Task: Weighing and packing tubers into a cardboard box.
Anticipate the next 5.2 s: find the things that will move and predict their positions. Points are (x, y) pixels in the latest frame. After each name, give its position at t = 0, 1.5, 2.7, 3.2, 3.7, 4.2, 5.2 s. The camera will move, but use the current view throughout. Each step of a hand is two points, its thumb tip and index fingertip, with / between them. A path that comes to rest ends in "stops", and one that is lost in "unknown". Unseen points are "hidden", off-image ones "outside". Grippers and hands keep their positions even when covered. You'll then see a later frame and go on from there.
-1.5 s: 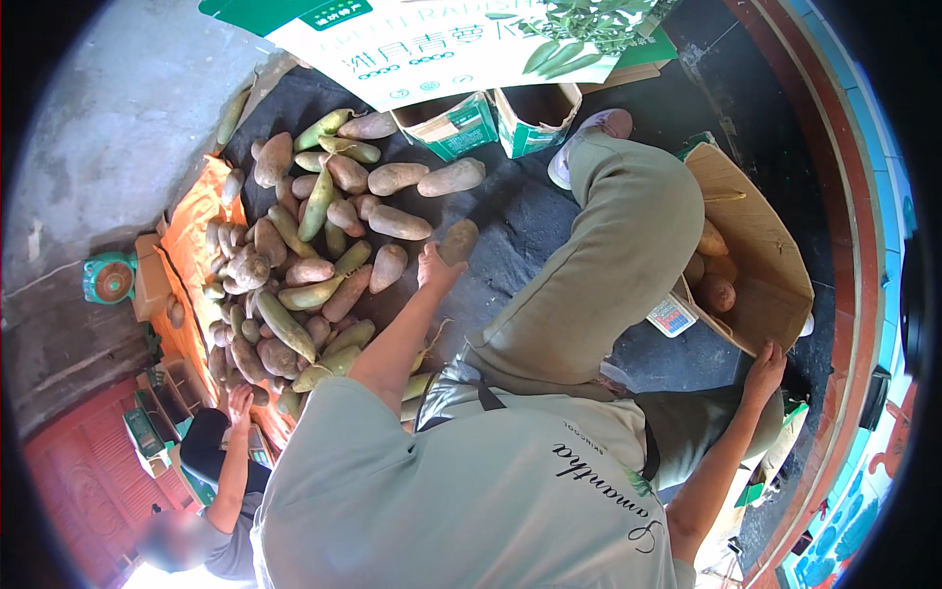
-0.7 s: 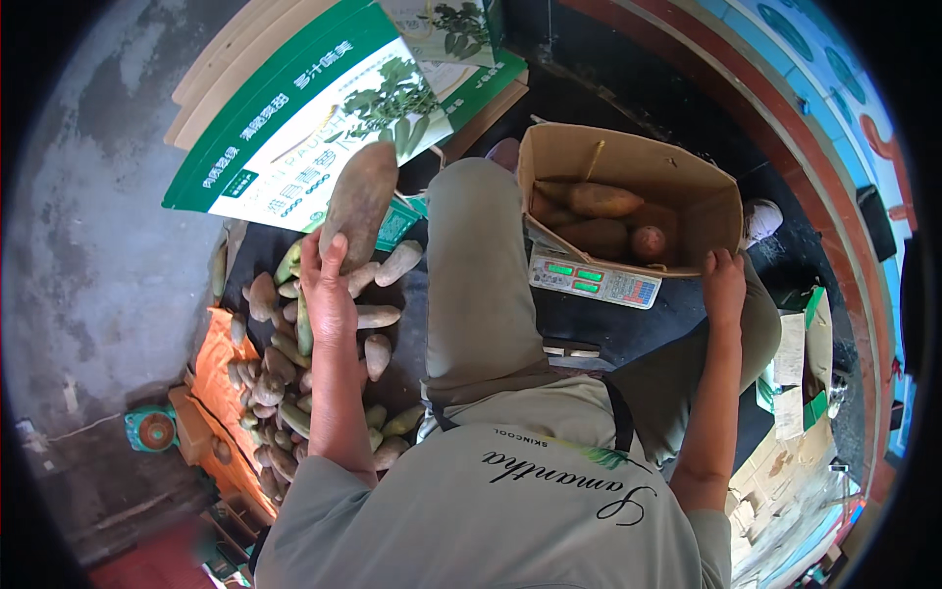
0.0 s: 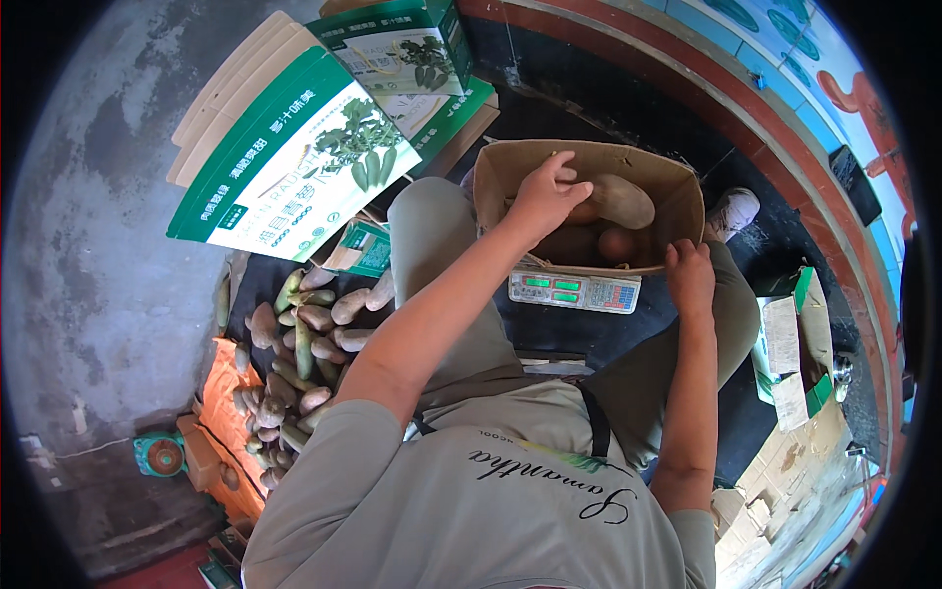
long brown sweet potato: (356, 340) (356, 340) (380, 350) (393, 339) (380, 198) (550, 215) (537, 229)
left hand: (591, 188)/(579, 169) (371, 364)/(351, 347) (385, 364)/(358, 346) (392, 342)/(392, 350) (373, 239)/(352, 205) (532, 196)/(537, 151) (403, 381)/(400, 378)
right hand: (674, 247)/(682, 250) (736, 261)/(743, 259) (735, 274)/(742, 277) (727, 269)/(737, 269) (723, 264)/(733, 259) (726, 265)/(734, 257) (734, 259)/(741, 255)

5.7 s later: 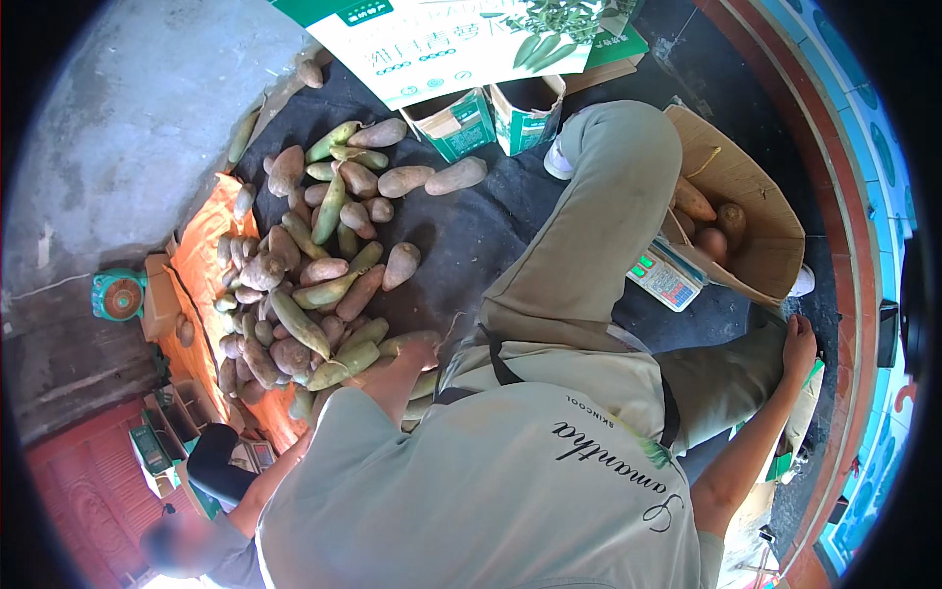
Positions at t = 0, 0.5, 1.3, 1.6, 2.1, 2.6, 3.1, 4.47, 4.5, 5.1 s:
long green radish: (297, 320) (297, 320) (286, 315) (297, 322) (311, 320) (362, 297) (398, 282) (684, 209) stops
left hand: (438, 363)/(437, 342) (419, 342)/(406, 317) (312, 328)/(283, 331) (322, 320)/(315, 331) (332, 304)/(341, 310) (369, 281)/(380, 297) (393, 268)/(393, 289) (689, 164)/(680, 154) (686, 166)/(679, 153) (509, 96)/(514, 97)
right hand: (798, 318)/(800, 318) (797, 309)/(799, 309) (794, 309)/(796, 308) (792, 309)/(794, 309) (787, 305)/(790, 305) (784, 310)/(788, 308) stops

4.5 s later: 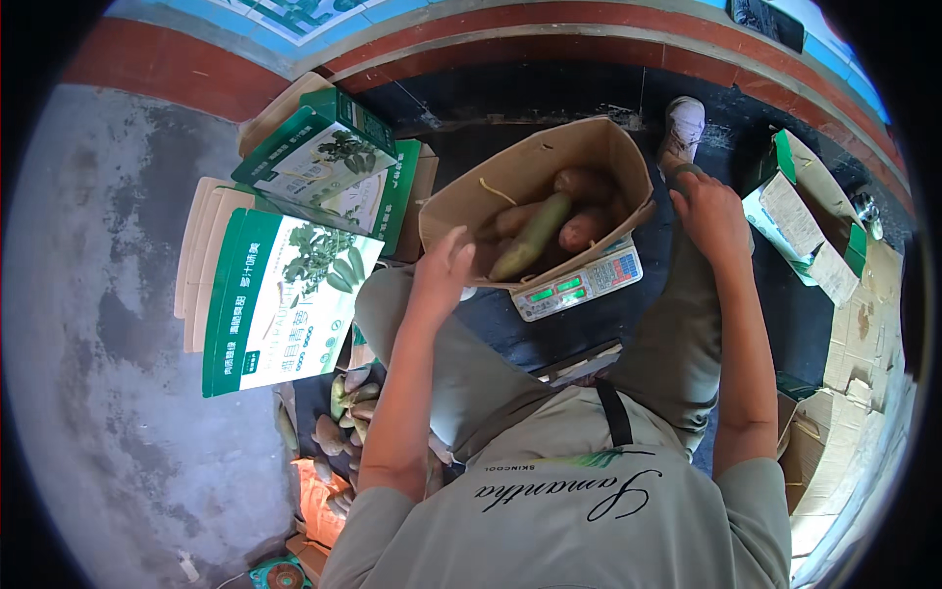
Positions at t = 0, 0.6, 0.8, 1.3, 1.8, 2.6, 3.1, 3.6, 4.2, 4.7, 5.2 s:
left hand: (465, 244)/(463, 232) (345, 340)/(353, 332) (355, 351)/(363, 343) (392, 318)/(391, 307) (404, 306)/(398, 299) (401, 309)/(397, 303) (410, 310)/(401, 306) (405, 310)/(401, 305) stops
right hand: (682, 196)/(691, 184) (678, 199)/(686, 188) (670, 204)/(679, 194) (691, 215)/(697, 209) (688, 231)/(686, 219) (678, 214)/(692, 212) (683, 205)/(689, 198) (655, 280)/(662, 271) (588, 269)/(579, 261) (534, 272)/(539, 269) (544, 251)/(538, 230)

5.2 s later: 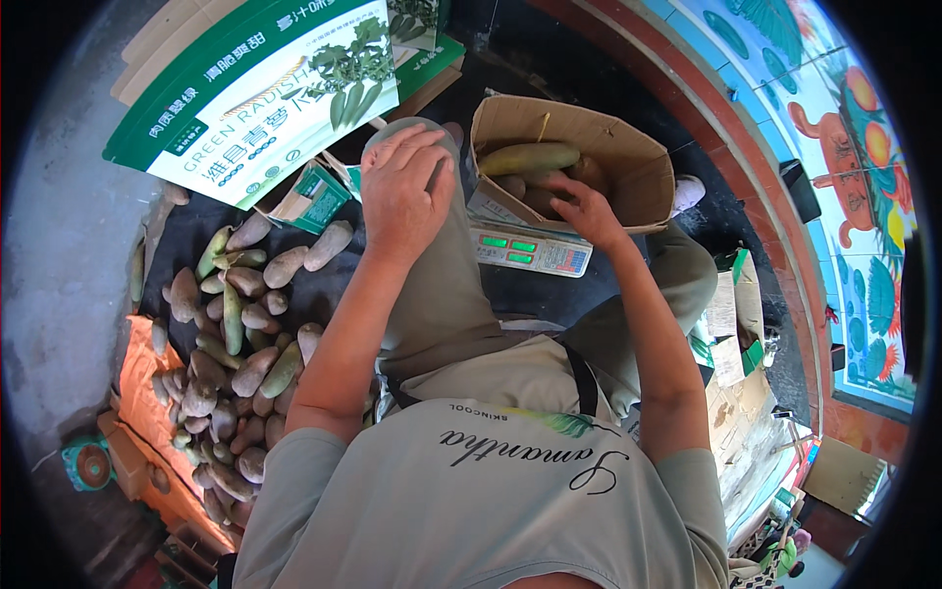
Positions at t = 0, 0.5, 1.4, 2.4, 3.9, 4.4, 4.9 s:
long green radish: (530, 158) (530, 158) (539, 153) (661, 207) (688, 343) stops
open brown cardboard box: (573, 166) (573, 166) (561, 156) (658, 227) (683, 362) stops
left hand: (446, 162)/(444, 157) (473, 165)/(470, 157) (492, 203)/(488, 200) (606, 200)/(606, 199) (482, 114)/(483, 112) (464, 118)/(463, 117) (471, 119)/(471, 117)

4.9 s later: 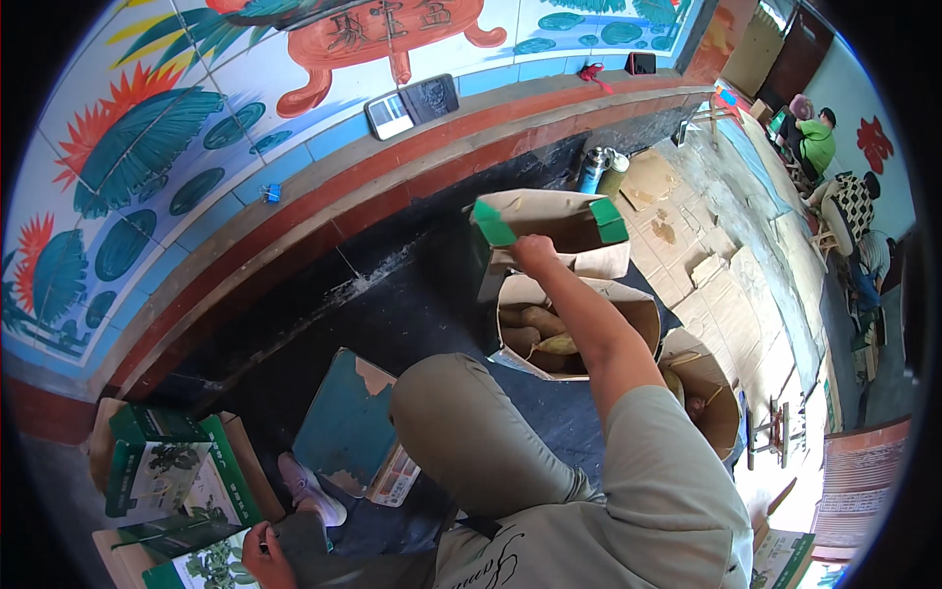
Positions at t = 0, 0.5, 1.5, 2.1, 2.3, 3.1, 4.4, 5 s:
open brown cardboard box: (575, 327) (575, 327) (575, 327) (575, 327) (575, 327) (582, 307) (540, 353) hidden
cardboard box with green flaps: (552, 239) (453, 260) (331, 459) (333, 452) (333, 452) (333, 452) (327, 466) (318, 453)
right hand: (524, 258)/(525, 256) (485, 284)/(481, 280) (361, 458)/(351, 454) (393, 373)/(383, 356) (467, 282)/(465, 271) (517, 298)/(530, 295) (384, 447)/(360, 446) (369, 429)/(364, 423)

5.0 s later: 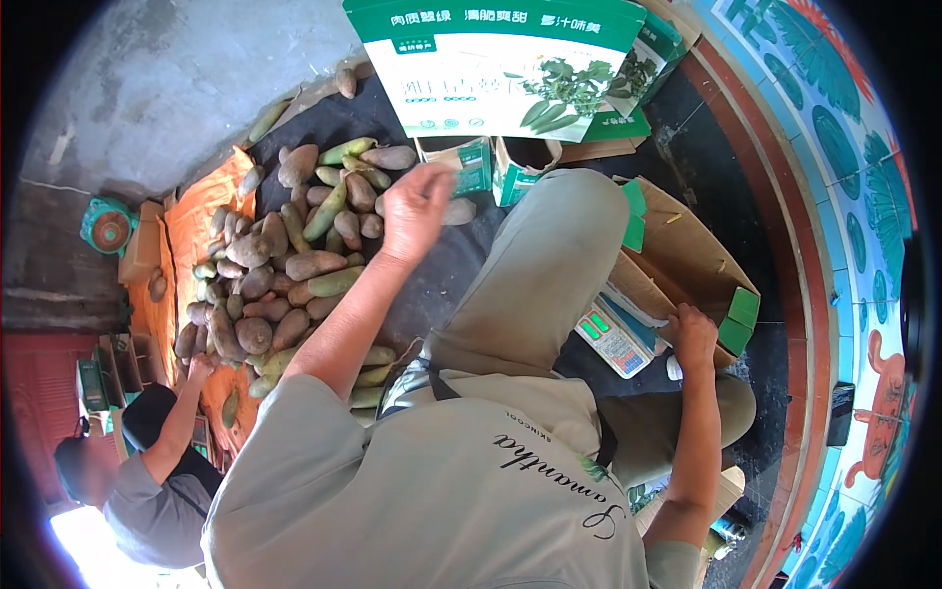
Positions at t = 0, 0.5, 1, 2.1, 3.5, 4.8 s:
plump tapered sweet potato: (376, 281) (376, 281) (376, 281) (385, 285) (416, 266) (675, 226)
left hand: (453, 186)/(455, 179) (404, 327)/(404, 324) (390, 385)/(392, 374) (389, 289)/(391, 273) (438, 285)/(420, 258) (651, 241)/(647, 186)
right hand: (675, 321)/(684, 320) (682, 328)/(690, 315) (774, 355)/(777, 355) (756, 403)/(750, 406) (750, 380)/(748, 383) (668, 324)/(666, 323)

